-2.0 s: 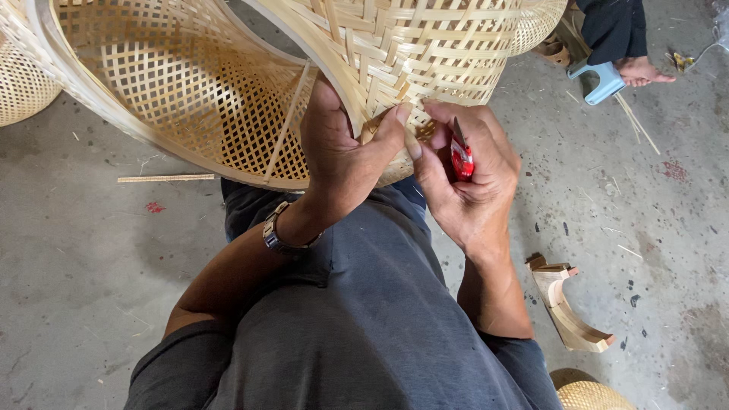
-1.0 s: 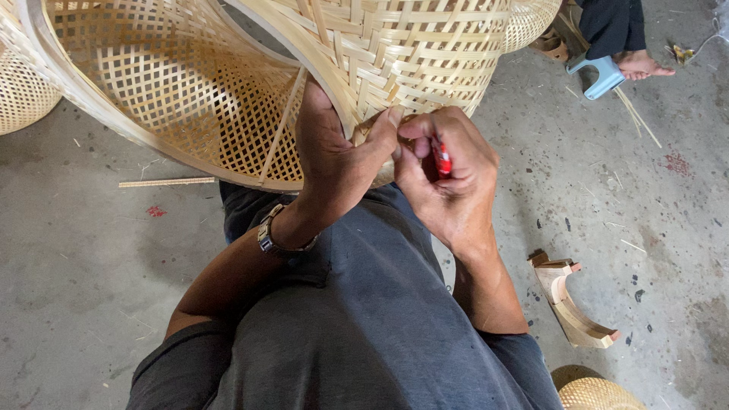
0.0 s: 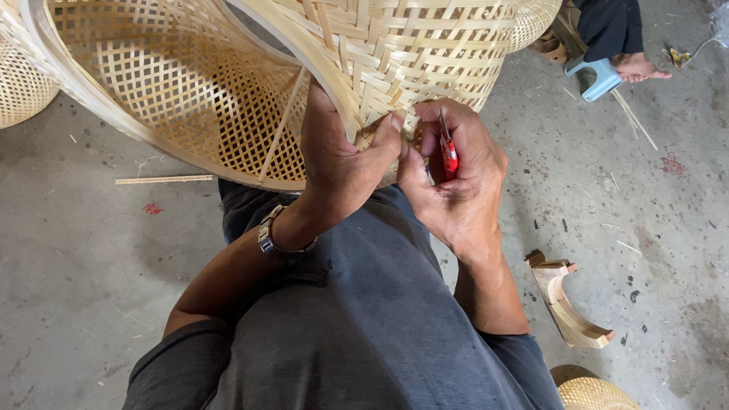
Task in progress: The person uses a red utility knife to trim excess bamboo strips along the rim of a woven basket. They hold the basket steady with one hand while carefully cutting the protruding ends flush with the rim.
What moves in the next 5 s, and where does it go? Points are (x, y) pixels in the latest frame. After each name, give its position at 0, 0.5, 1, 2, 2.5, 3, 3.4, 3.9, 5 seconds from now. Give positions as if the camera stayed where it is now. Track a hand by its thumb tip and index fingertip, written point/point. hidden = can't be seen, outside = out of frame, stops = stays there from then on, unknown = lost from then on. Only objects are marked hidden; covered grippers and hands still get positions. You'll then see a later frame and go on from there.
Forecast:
large woven bamboo basket: (271, 74) (271, 73) (259, 67) (281, 80) (270, 79) (265, 86) (259, 87) (256, 86) (243, 90)
red utility knife: (449, 154) (446, 150) (489, 153) (475, 130) (459, 131) (456, 129) (455, 135) (453, 136) (419, 135)
left hand: (398, 115)/(360, 71) (398, 117)/(365, 71) (366, 102)/(337, 59) (338, 23)/outside (359, 23)/(370, 12) (355, 39)/(375, 23) (343, 42)/(356, 37) (349, 57)/(341, 30) (371, 72)/(354, 36)
right hand: (407, 145)/(426, 115) (404, 140)/(425, 114) (447, 119)/(467, 102) (432, 119)/(477, 72) (420, 118)/(455, 77) (415, 118)/(453, 74) (411, 125)/(449, 79) (411, 126)/(448, 82) (414, 136)/(422, 127)

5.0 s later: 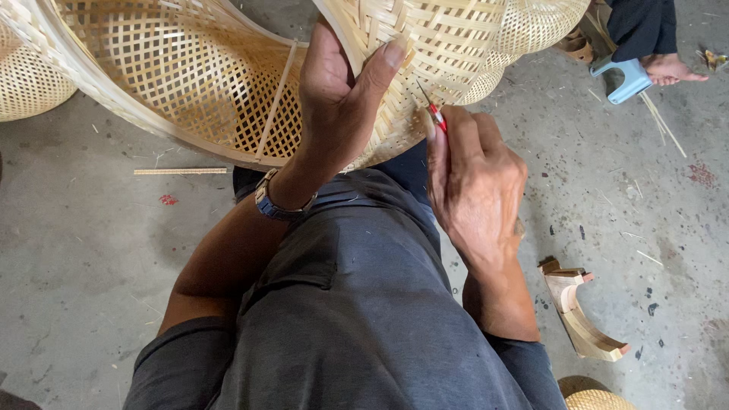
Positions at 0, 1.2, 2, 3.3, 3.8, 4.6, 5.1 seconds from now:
red utility knife: (439, 120) (434, 103) (434, 101) (452, 112) (469, 105) (437, 111) (437, 112)
left hand: (392, 54)/(376, 17) (391, 50)/(381, 12) (392, 65)/(374, 19) (388, 68)/(376, 26) (381, 46)/(371, 21) (392, 51)/(380, 24) (392, 53)/(381, 23)
right hand: (434, 121)/(442, 111) (430, 110)/(437, 94) (429, 102)/(432, 99) (414, 99)/(423, 83) (465, 111)/(447, 90) (436, 120)/(441, 103) (434, 116)/(439, 100)

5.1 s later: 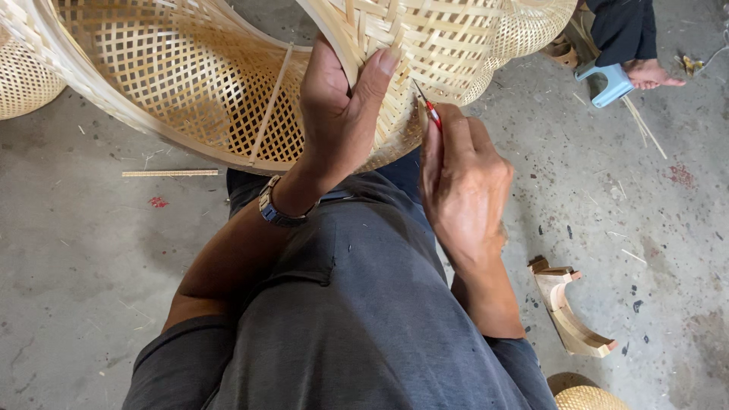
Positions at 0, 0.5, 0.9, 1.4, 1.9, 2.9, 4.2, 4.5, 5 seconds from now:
red utility knife: (434, 116) (432, 118) (433, 117) (429, 111) (431, 99) (437, 90) (426, 107) (462, 123) (451, 121)
left hand: (390, 57)/(379, 28) (396, 68)/(385, 39) (396, 67)/(386, 36) (396, 61)/(384, 38) (398, 50)/(387, 24) (395, 48)/(382, 29) (391, 70)/(351, 33) (394, 83)/(353, 49) (393, 86)/(347, 45)
right hand: (431, 120)/(436, 104) (430, 124)/(436, 106) (429, 124)/(437, 104) (428, 124)/(438, 101) (425, 112)/(445, 86) (436, 94)/(446, 70) (419, 120)/(440, 79) (420, 116)/(436, 91) (405, 114)/(420, 92)

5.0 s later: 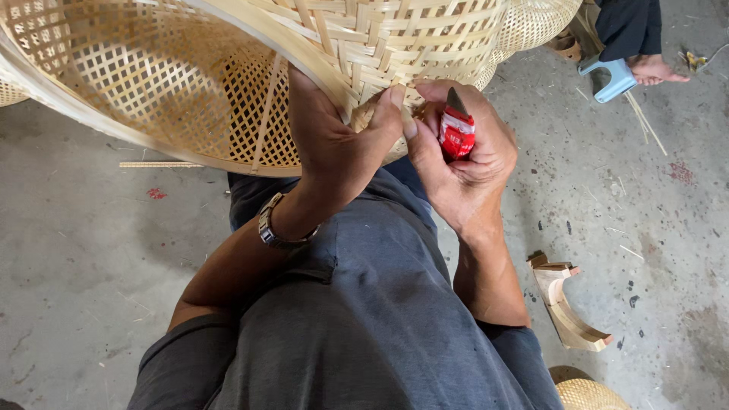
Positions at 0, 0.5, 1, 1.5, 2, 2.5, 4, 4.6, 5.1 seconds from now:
red utility knife: (457, 132) (456, 134) (449, 137) (447, 128) (449, 129) (428, 126) (424, 121) (438, 115) (424, 116)
left hand: (397, 94)/(350, 51) (397, 101)/(351, 50) (391, 95)/(345, 53) (395, 101)/(349, 50) (373, 93)/(355, 58) (381, 83)/(357, 54) (380, 76)/(352, 45) (393, 80)/(356, 46) (380, 84)/(351, 53)
right hand: (409, 123)/(425, 102) (408, 123)/(423, 103) (403, 127)/(418, 99) (406, 126)/(428, 91) (410, 123)/(424, 91) (427, 132)/(436, 110) (426, 133)/(435, 103) (430, 119)/(434, 108) (415, 122)/(418, 130)

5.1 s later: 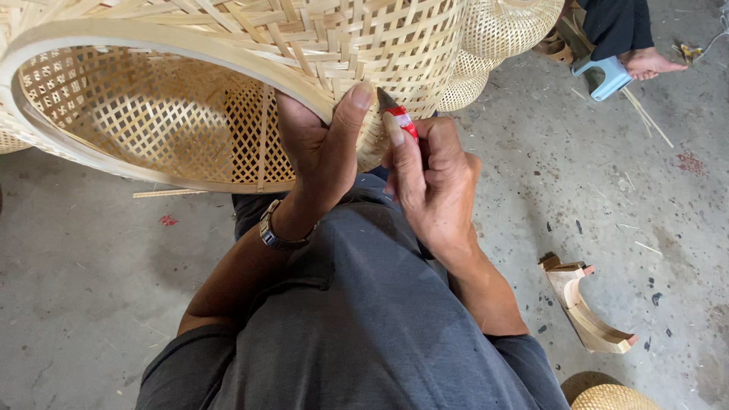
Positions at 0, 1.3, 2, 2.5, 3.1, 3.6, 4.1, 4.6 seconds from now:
large woven bamboo basket: (241, 80) (250, 78) (254, 82) (257, 82) (257, 82) (259, 85) stops
red utility knife: (402, 123) (453, 129) (430, 140) (433, 131) (426, 132) (426, 127) (431, 118) (411, 133)
left hand: (358, 96)/(329, 68) (362, 97)/(308, 49) (369, 107)/(322, 61) (377, 117)/(328, 54) (376, 112)/(330, 62) (377, 109)/(331, 49) (363, 75)/(327, 37) (369, 82)/(329, 43)
right hand: (393, 129)/(398, 137) (422, 120)/(433, 101) (394, 141)/(403, 105) (399, 131)/(407, 105) (404, 136)/(404, 104) (403, 135)/(403, 106) (403, 121)/(402, 94) (406, 138)/(415, 127)

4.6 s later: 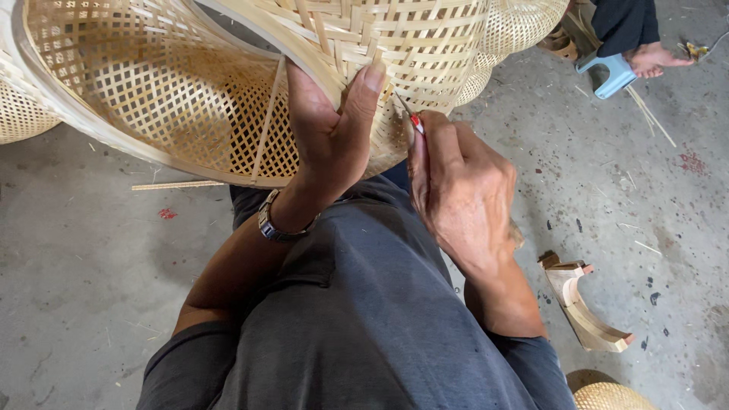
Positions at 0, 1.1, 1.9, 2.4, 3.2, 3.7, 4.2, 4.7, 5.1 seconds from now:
large woven bamboo basket: (257, 77) (264, 78) (267, 79) (263, 76) (257, 75) (265, 82) (256, 77) (203, 65) (198, 71)
red utility knife: (418, 125) (462, 137) (431, 123) (424, 125) (419, 121) (453, 113) (423, 107) (398, 103) (377, 99)
left hand: (375, 72)/(334, 31) (379, 67)/(349, 26) (383, 75)/(356, 27) (378, 75)/(351, 24) (370, 69)/(340, 17) (378, 67)/(362, 19) (384, 52)/(371, 10) (354, 39)/(352, 64) (347, 45)/(351, 50)
right hand: (412, 131)/(422, 119) (433, 146)/(471, 87) (420, 141)/(414, 78) (419, 124)/(408, 86) (398, 135)/(406, 73) (416, 126)/(402, 84) (417, 115)/(420, 73) (384, 114)/(417, 38) (369, 112)/(395, 38)

